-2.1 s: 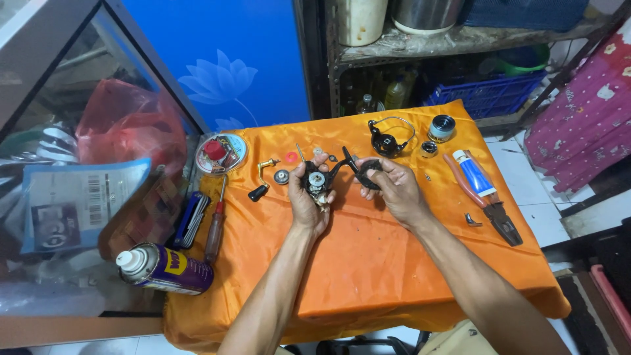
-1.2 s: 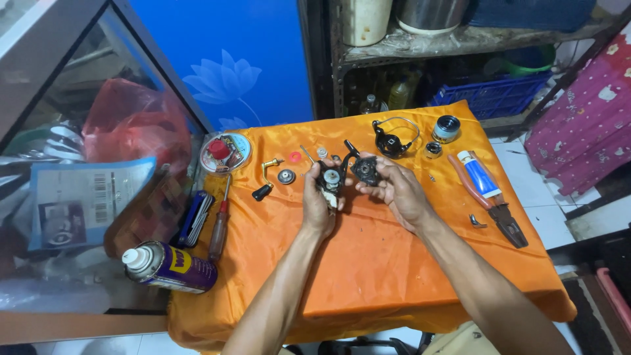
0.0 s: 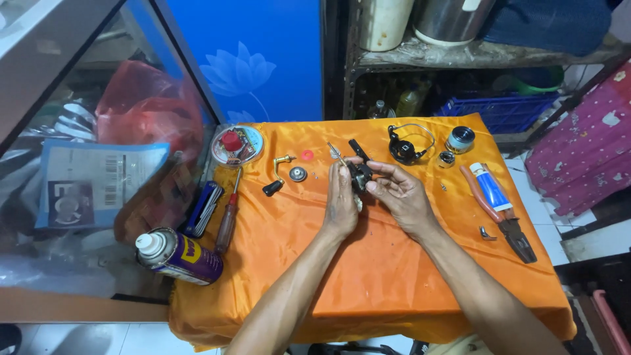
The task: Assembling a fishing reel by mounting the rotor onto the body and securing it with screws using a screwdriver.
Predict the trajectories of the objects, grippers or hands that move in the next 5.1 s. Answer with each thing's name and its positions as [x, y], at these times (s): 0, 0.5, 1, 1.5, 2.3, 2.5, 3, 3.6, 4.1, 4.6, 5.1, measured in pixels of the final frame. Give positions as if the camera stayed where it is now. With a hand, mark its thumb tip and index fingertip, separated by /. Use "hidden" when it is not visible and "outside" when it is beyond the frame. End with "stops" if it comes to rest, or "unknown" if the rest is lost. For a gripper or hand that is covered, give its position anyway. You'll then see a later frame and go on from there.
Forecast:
black fishing reel body: [356, 175] [356, 175] [355, 178] [352, 178] [360, 183] [368, 177] [376, 173] [376, 177] [376, 179] [373, 180] [377, 183]
black reel side cover with gold ring: [364, 177] [362, 176] [362, 180] [359, 180] [367, 186] [373, 183] [380, 179] [379, 185] [381, 187] stops
small crumpled white rag: [358, 203] [358, 203] [355, 205] [351, 204] [355, 202] [340, 194] [346, 192] [349, 197] [349, 199] [352, 198] [359, 204]
left hand: [343, 169]/[363, 159] [343, 169]/[364, 161] [337, 171]/[361, 166] [334, 172]/[355, 160] [339, 171]/[363, 152] [310, 168]/[339, 152] [377, 185]/[366, 154] [378, 189]/[372, 162] [380, 191]/[374, 163] [377, 191]/[370, 170] [381, 194]/[380, 173]
right hand: [368, 187]/[370, 165] [359, 192]/[366, 170] [353, 196]/[363, 169] [353, 195]/[367, 167] [368, 188]/[372, 165] [375, 183]/[380, 156] [377, 183]/[382, 157] [375, 195]/[378, 174] [379, 195]/[381, 174] [380, 188]/[378, 171] [387, 185]/[387, 170]

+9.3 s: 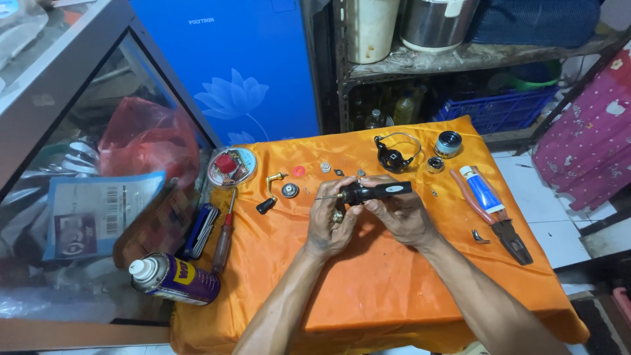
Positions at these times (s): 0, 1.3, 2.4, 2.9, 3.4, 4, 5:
black fishing reel body: [357, 193] [356, 191] [344, 197] [337, 200] [329, 200] [325, 203] [346, 195]
black reel side cover with gold ring: hidden [360, 196] [348, 191] [342, 195] [333, 196] [329, 200] [342, 190]
left hand: [362, 204]/[352, 176] [366, 200]/[353, 179] [316, 185]/[345, 185] [309, 184]/[341, 191] [295, 181]/[334, 187] [293, 188]/[332, 187] [334, 178]/[367, 183]
right hand: [367, 201]/[363, 181] [372, 188]/[360, 178] [354, 208]/[358, 193] [347, 213]/[353, 198] [339, 214]/[342, 197] [333, 217]/[334, 204] [360, 197]/[369, 175]

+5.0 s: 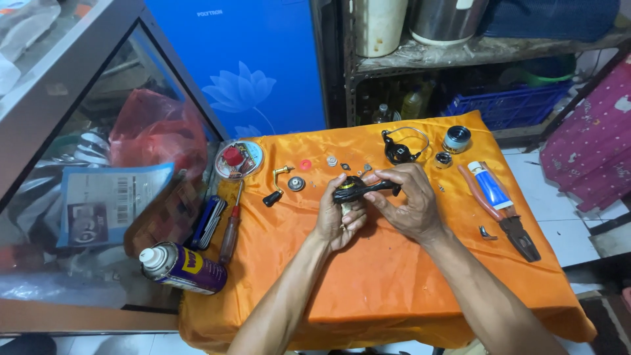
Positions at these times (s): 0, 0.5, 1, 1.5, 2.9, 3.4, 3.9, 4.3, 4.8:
black fishing reel body: [352, 190] [350, 192] [339, 193] [341, 189] [345, 195] [337, 195] [336, 194] [335, 192] [344, 185]
black reel side cover with gold ring: [348, 184] [344, 190] [333, 194] [335, 189] [342, 194] [336, 194] [335, 192] [335, 191] [346, 182]
red-handled screwdriver: [232, 229] [232, 229] [232, 229] [232, 229] [226, 251] [370, 188] [345, 210] [354, 194] [378, 187]
left hand: [340, 173]/[373, 178] [335, 178]/[362, 184] [322, 179]/[346, 182] [324, 179]/[348, 175] [330, 178]/[342, 175] [317, 172]/[338, 167] [320, 175]/[339, 172] [319, 174]/[340, 169] [321, 173]/[344, 168]
right hand: [366, 192]/[376, 169] [361, 196]/[379, 166] [351, 203]/[355, 197] [351, 198]/[356, 188] [234, 236]/[221, 231] [373, 203]/[365, 170] [351, 215]/[346, 192] [364, 204]/[356, 178] [356, 206]/[360, 178]

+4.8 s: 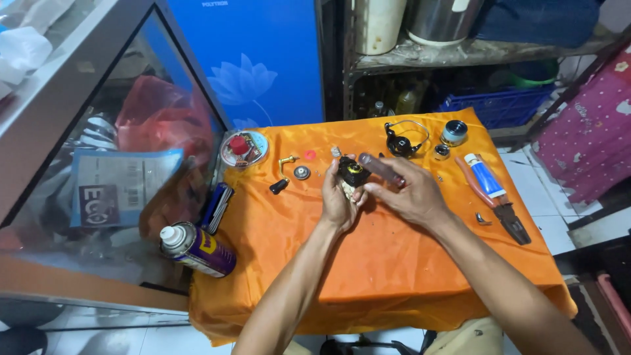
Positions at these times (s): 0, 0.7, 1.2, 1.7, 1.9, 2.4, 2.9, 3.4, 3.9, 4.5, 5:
black fishing reel body: [352, 173] [353, 171] [352, 175] [345, 174] [343, 178] [341, 179] [337, 177] [361, 174] [369, 174] stops
black reel side cover with gold ring: [354, 170] [358, 166] [357, 171] [343, 171] [342, 175] [340, 178] [341, 178] [366, 177] hidden hidden hidden
red-handled screwdriver: [386, 173] [375, 200] [372, 206] [323, 225] [253, 253] [243, 230] [247, 218] stops
left hand: [331, 161]/[351, 157] [349, 164]/[359, 165] [347, 168]/[356, 165] [329, 167]/[343, 158] [329, 168]/[342, 160] [325, 165]/[333, 160] [322, 169]/[343, 153] [352, 166]/[365, 149] [356, 167]/[370, 164] [361, 169]/[373, 166] [358, 168]/[374, 170]
right hand: [366, 190]/[370, 164] [360, 184]/[361, 172] [361, 189]/[361, 179] [317, 235]/[319, 211] [261, 247]/[255, 237] [246, 225]/[235, 221] [333, 191]/[334, 173] [361, 187]/[366, 168] [360, 191]/[368, 168] [358, 193]/[371, 177] [358, 194]/[373, 180]

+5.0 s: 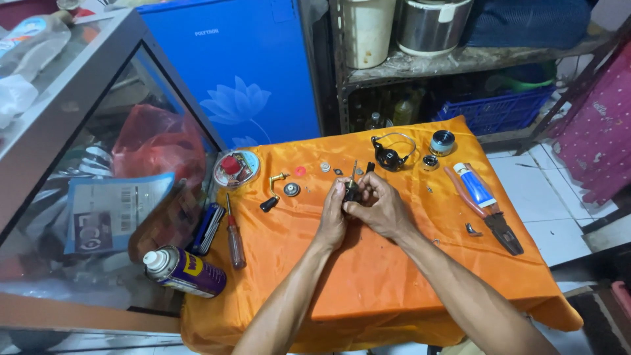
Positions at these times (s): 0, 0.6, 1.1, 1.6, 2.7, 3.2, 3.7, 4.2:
black fishing reel body: [353, 191] [357, 191] [355, 189] [353, 190] [343, 195] [338, 195] [337, 196] [346, 193]
left hand: [340, 185]/[357, 186] [347, 189]/[353, 186] [351, 187]/[354, 184] [359, 189]/[361, 185] [322, 178]/[350, 184] [317, 176]/[346, 180] [317, 179]/[347, 182] [328, 181]/[353, 180]
right hand: [343, 210]/[358, 195] [351, 200]/[369, 176] [354, 202]/[367, 173] [355, 203]/[365, 176] [343, 215]/[347, 182] [341, 213]/[338, 184] [339, 211]/[338, 185] [343, 211]/[348, 182]

